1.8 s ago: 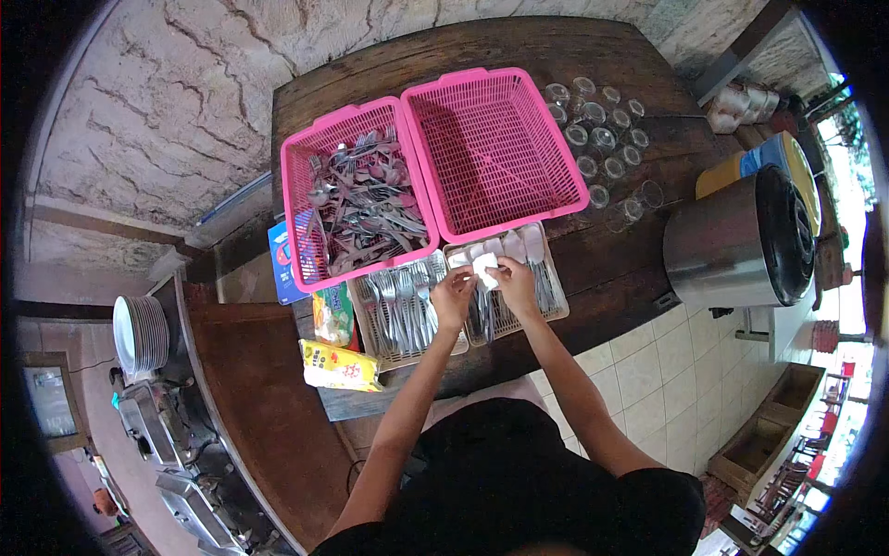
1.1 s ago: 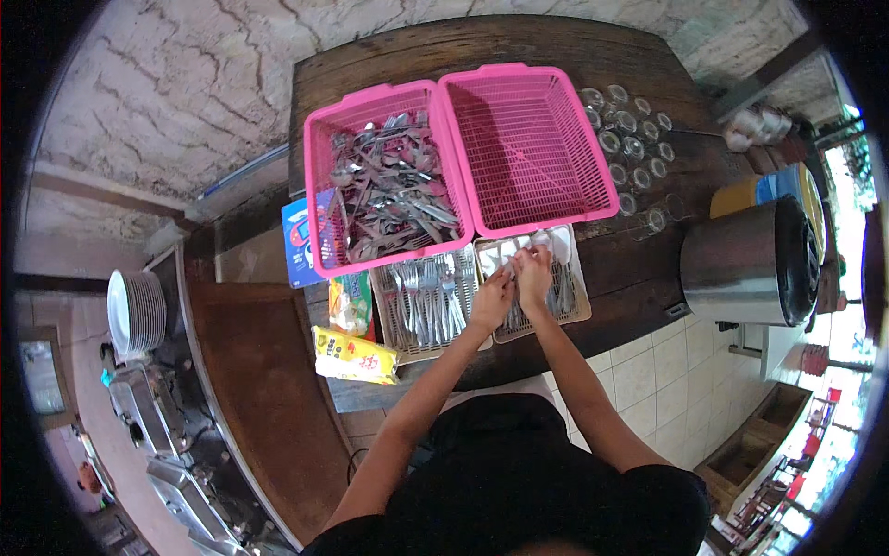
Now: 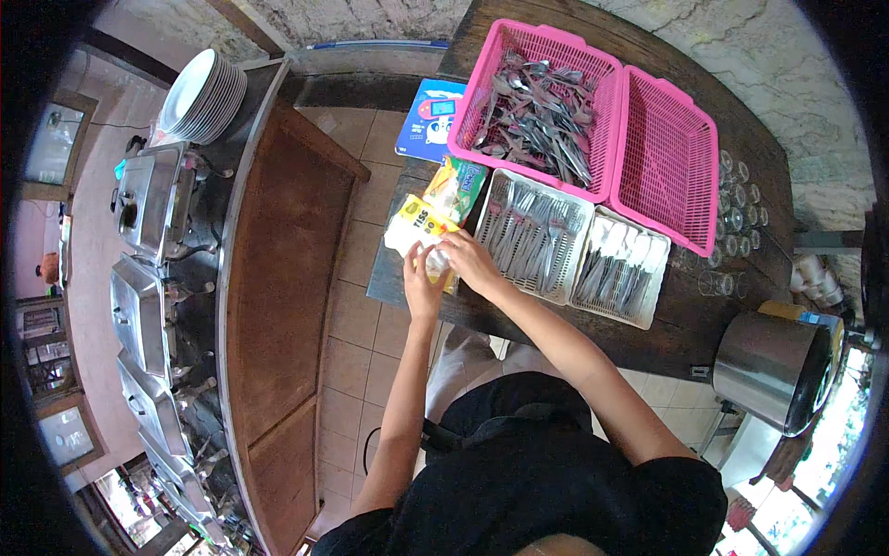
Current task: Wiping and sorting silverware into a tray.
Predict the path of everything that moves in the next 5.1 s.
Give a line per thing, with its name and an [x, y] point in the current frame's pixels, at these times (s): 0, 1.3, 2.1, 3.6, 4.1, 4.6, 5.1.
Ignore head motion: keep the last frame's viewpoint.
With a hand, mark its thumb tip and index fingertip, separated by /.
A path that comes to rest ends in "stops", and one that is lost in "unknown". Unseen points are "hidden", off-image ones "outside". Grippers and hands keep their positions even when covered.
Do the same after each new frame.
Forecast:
white paper napkin: hidden [432, 255] [503, 248] [563, 233] [536, 230] [504, 223] [513, 221]
left hand: [444, 271]/[431, 247] [414, 251]/[433, 248] [490, 223]/[494, 235] [520, 251]/[518, 253] [524, 240]/[535, 241] [462, 219]/[478, 204] [460, 217]/[475, 208]
right hand: [450, 257]/[441, 248] [454, 237]/[453, 236] [532, 261]/[528, 254] [593, 216]/[588, 215] [538, 256]/[538, 243] [534, 262]/[542, 247] [580, 244]/[547, 233]

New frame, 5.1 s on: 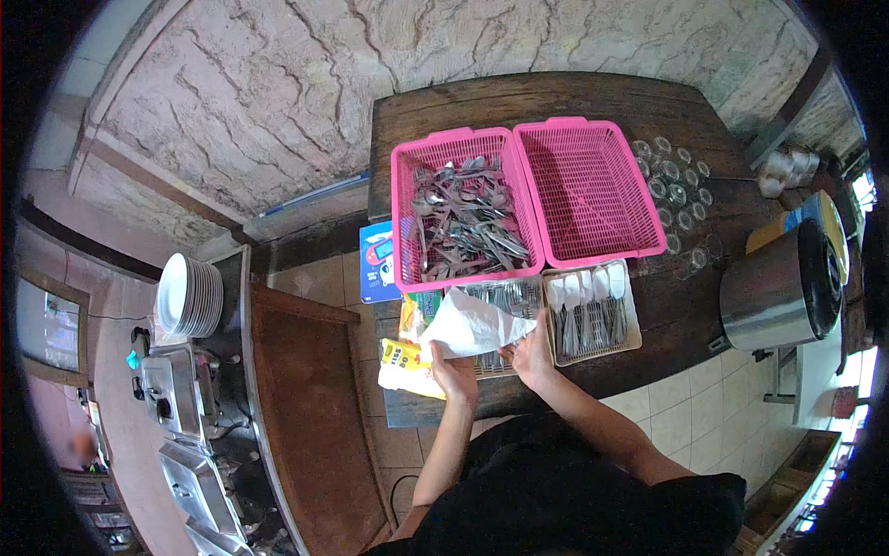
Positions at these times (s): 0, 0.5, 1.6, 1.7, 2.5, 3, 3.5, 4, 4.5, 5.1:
white paper napkin: [474, 324] [473, 328] [448, 248] [440, 245] [436, 260] [400, 266] [406, 283] [429, 273] [471, 288] [448, 295]
metal spoon: hidden hidden hidden hidden [464, 240] [423, 303] [426, 312] [449, 309] [492, 341] [478, 333]
metal fork: hidden hidden hidden hidden hidden hidden hidden [474, 228] [496, 304] [475, 326]
left hand: [428, 342]/[439, 328] [417, 342]/[435, 323] [431, 258]/[439, 255] [428, 257]/[435, 254] [434, 272]/[442, 268] [402, 281]/[406, 279] [406, 295]/[410, 291] [431, 293]/[433, 296] [483, 308]/[485, 303] [471, 315]/[474, 315]
right hand: [538, 314]/[510, 317] [536, 315]/[516, 321] [486, 240]/[483, 240] [488, 235]/[486, 233] [471, 260]/[470, 253] [466, 261]/[452, 247] [461, 238]/[457, 238] [479, 210]/[483, 201] [489, 280]/[491, 273] [490, 358]/[495, 345]

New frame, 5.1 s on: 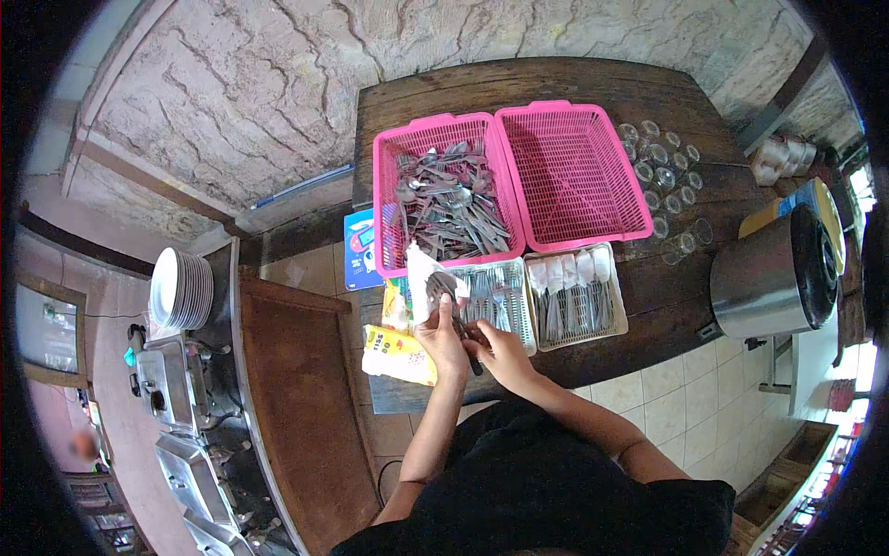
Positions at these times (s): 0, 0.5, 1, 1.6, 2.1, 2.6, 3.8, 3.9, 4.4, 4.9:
white paper napkin: [425, 279] [423, 290] [425, 284] [434, 296] [440, 301] [442, 302] [471, 296] [475, 298] [469, 309] [490, 305]
metal spoon: [456, 317] [460, 324] [460, 317] [467, 313] [467, 308] [472, 312] hidden hidden [516, 301] [526, 263]
metal fork: [453, 310] [459, 319] [459, 313] [463, 308] [463, 302] [468, 306] hidden hidden [516, 298] [526, 260]
left hand: [448, 299]/[451, 299] [448, 309]/[453, 321] [443, 305]/[446, 309] [432, 314]/[447, 318] [442, 310]/[456, 315] [461, 308]/[465, 306] [503, 309]/[504, 290] [498, 309]/[500, 296] [481, 320]/[410, 282] [520, 349]/[524, 325]
right hand: [469, 343]/[474, 329] [483, 351]/[486, 341] [474, 340]/[471, 333] [474, 329]/[482, 307] [476, 329]/[471, 302] [479, 322]/[483, 300] [522, 315]/[510, 292] [520, 320]/[510, 296] [528, 312]/[525, 294] [539, 282]/[536, 259]

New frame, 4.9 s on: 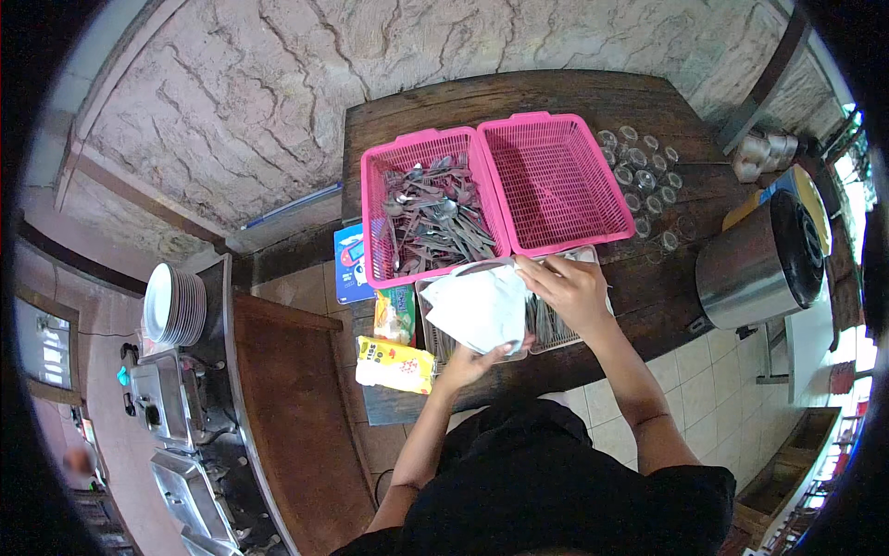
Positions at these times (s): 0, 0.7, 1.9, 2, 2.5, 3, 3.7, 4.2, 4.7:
white paper napkin: [479, 306] [473, 316] [499, 335] [506, 339] [513, 349] [564, 326] [568, 316] [572, 294] [572, 297]
metal spoon: [511, 263] [507, 328] [540, 339] [544, 341] [550, 348] [575, 338] [609, 322] [611, 309] [605, 320]
metal fork: [511, 260] [507, 327] [540, 336] [544, 338] [550, 346] [575, 336] [609, 321] [611, 308] [605, 319]
left hand: [511, 349]/[513, 326] [451, 298]/[472, 287] [505, 369]/[507, 361] [516, 376]/[518, 369] [535, 357]/[539, 352] [547, 311]/[557, 294] [564, 330]/[565, 325] [575, 320]/[570, 312] [577, 311]/[577, 291]
right hand: [525, 280]/[521, 258] [514, 339]/[513, 326] [540, 343]/[534, 351] [543, 343]/[541, 351] [551, 359]/[551, 345] [589, 339]/[591, 339] [607, 322]/[599, 319] [602, 312]/[593, 298] [594, 316]/[583, 304]

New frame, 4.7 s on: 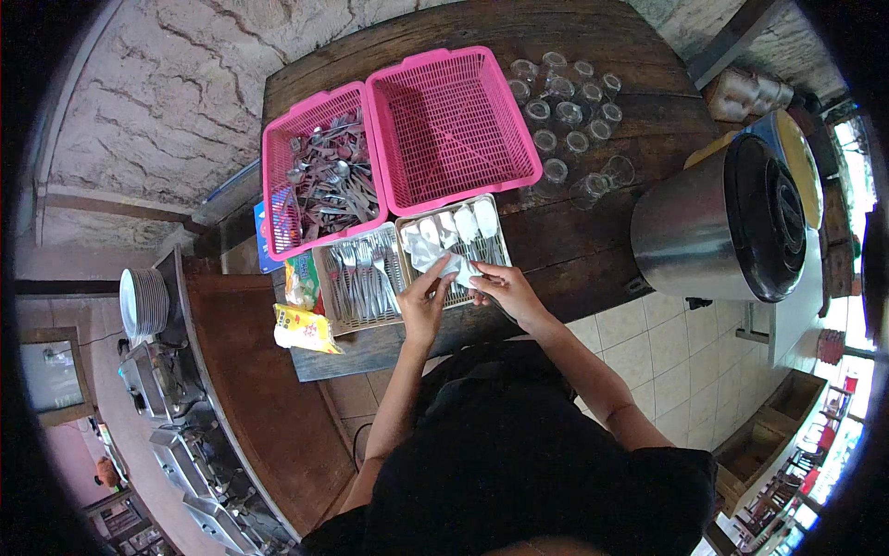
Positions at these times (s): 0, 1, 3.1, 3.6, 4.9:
white paper napkin: [444, 261] [450, 231] hidden hidden hidden
metal spoon: [486, 286] [463, 273] hidden hidden hidden
metal fork: [486, 285] [464, 273] hidden hidden hidden
left hand: [449, 278]/[444, 257] [449, 237]/[439, 236] [330, 336]/[312, 328] [330, 336]/[316, 331] [307, 330]/[311, 327]
right hand: [473, 281]/[467, 267] [458, 239]/[459, 228] [329, 326]/[321, 322] [335, 325]/[325, 319] [325, 329]/[320, 319]

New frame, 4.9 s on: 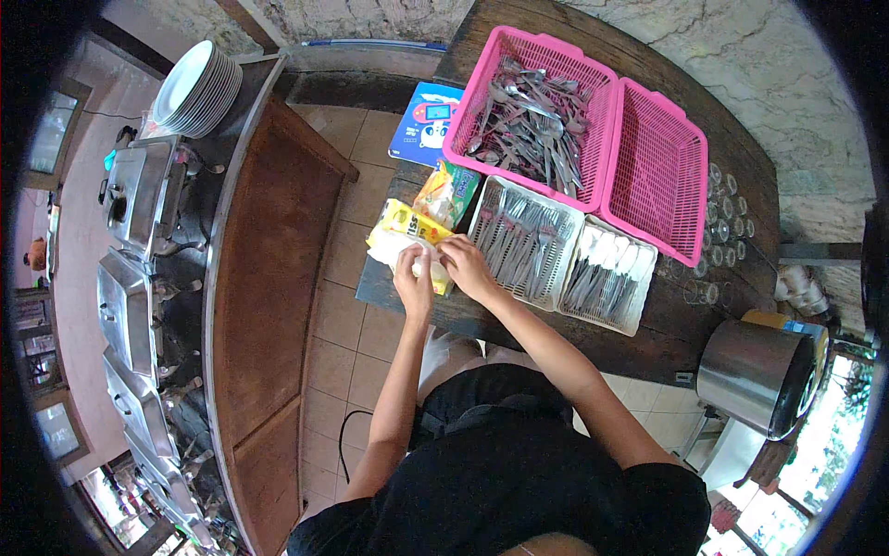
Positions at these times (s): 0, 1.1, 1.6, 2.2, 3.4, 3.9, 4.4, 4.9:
white paper napkin: [413, 259] [473, 258] [491, 245] [480, 252] [512, 233] [493, 219] [492, 226] [481, 205]
left hand: [423, 252]/[422, 251] [447, 242]/[442, 238] [491, 252]/[487, 248] [431, 203]/[440, 206] [469, 230]/[484, 224] [448, 221]/[463, 210] [462, 234]/[486, 228] [464, 209]/[472, 207]
right hand: [438, 262]/[438, 249] [515, 248]/[498, 243] [524, 238]/[517, 228] [522, 263]/[523, 259] [547, 283]/[550, 277] [532, 249]/[532, 248] [523, 242]/[527, 243] [556, 168]/[558, 169]

